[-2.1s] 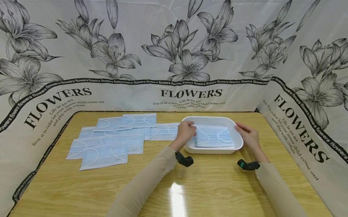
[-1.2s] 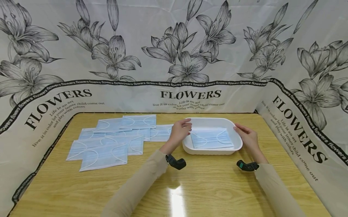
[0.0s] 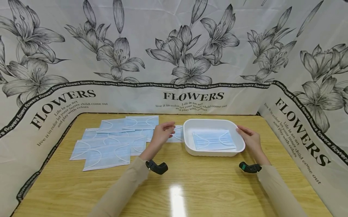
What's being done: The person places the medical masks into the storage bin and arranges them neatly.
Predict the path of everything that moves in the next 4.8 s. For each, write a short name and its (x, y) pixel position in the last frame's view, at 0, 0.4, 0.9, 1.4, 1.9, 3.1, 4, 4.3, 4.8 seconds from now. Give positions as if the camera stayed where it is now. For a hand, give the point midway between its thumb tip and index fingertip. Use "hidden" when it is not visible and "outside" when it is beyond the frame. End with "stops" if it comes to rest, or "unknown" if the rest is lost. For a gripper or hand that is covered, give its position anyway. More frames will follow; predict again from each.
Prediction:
left hand: (180, 124) (173, 125) (166, 127) (160, 128) (152, 128) (130, 132) (118, 135) (114, 136) (108, 137)

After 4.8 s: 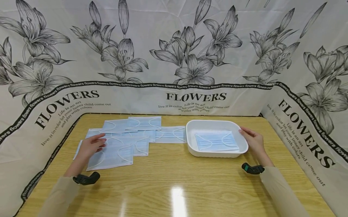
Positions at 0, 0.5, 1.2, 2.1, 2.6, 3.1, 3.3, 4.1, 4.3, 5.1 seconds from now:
left hand: (111, 137) (105, 141) (100, 145) (101, 149) (101, 150) (101, 151) (101, 152) (101, 151) (100, 150) (102, 146)

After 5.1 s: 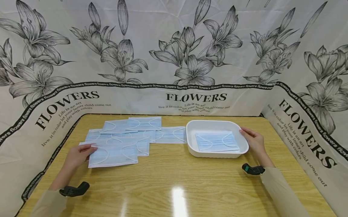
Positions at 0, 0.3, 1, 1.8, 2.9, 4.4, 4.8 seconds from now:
blue medical mask: (114, 154) (115, 153) (118, 150) (127, 147) (144, 141) (164, 138) (167, 134)
left hand: (102, 146) (103, 145) (107, 139) (115, 135) (134, 129) (153, 126) (156, 122)

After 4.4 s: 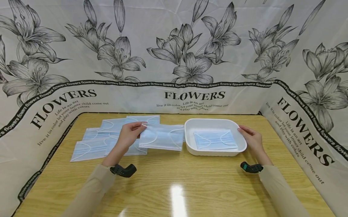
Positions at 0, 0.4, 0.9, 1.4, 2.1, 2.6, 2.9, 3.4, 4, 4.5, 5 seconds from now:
blue medical mask: (162, 137) (165, 132) (170, 129) (178, 128) (186, 126) (193, 126) (196, 126) (200, 127) (207, 128) (213, 131) (216, 132)
left hand: (151, 124) (154, 121) (159, 118) (166, 115) (176, 115) (182, 115) (186, 115) (189, 117) (195, 118) (201, 122) (205, 123)

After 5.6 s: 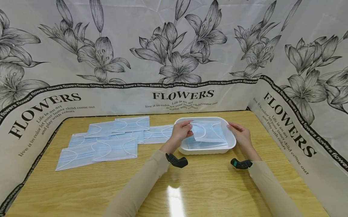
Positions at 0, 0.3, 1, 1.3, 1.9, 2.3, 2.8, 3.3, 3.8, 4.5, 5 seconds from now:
left hand: (197, 123) (198, 123) (197, 125) (197, 126) (197, 126) (196, 126) (195, 125) (196, 127) (195, 126) (190, 127) (181, 127)

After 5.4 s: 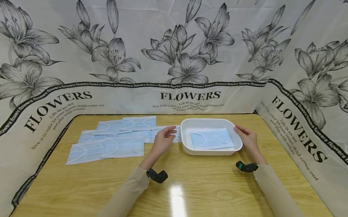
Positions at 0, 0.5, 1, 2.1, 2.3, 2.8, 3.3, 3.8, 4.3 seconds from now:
left hand: (181, 130) (170, 131) (160, 130) (135, 125) (129, 125) (119, 130) (114, 133) (109, 136) (111, 138)

